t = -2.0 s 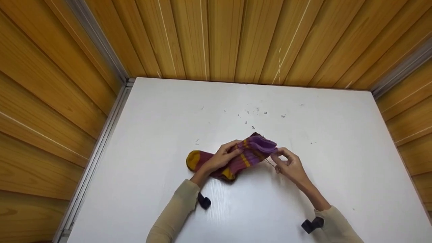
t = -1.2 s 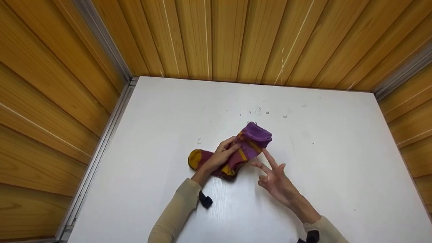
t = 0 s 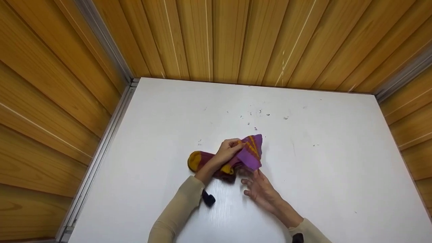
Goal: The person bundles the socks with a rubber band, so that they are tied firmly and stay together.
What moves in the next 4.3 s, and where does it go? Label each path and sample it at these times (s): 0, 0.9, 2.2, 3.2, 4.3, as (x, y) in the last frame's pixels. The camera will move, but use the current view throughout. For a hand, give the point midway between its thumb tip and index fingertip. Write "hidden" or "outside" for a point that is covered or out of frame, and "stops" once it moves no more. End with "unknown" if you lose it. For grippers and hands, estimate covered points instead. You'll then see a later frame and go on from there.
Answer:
bundle of purple, maroon and yellow socks: (234, 161) (237, 169) (237, 172) stops
thin rubber band: (246, 169) (255, 172) (256, 162) (253, 158) (246, 159)
left hand: (247, 148) (252, 157) (257, 165) (255, 159) (248, 160)
right hand: (254, 169) (262, 162) (255, 160) (254, 159) (250, 159)

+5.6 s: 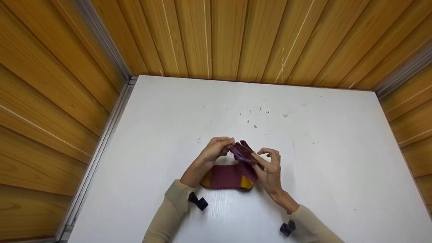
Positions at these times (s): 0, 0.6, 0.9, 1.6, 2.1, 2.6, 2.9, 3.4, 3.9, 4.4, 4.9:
bundle of purple, maroon and yellow socks: (239, 173) (239, 174) (238, 176) (243, 174) (246, 176) (251, 173) (245, 174) (243, 174) (240, 173) (239, 174) (237, 162)
thin rubber band: (236, 145) (236, 147) (235, 149) (242, 160) (248, 162) (252, 169) (251, 158) (251, 161) (254, 162) (255, 163) (258, 161)
left hand: (237, 145) (235, 144) (235, 146) (247, 160) (248, 162) (247, 170) (251, 157) (252, 162) (224, 171) (208, 182) (204, 154)
right hand: (254, 159) (260, 165) (260, 170) (265, 160) (269, 159) (276, 155) (269, 160) (268, 165) (275, 163) (274, 161) (275, 157)

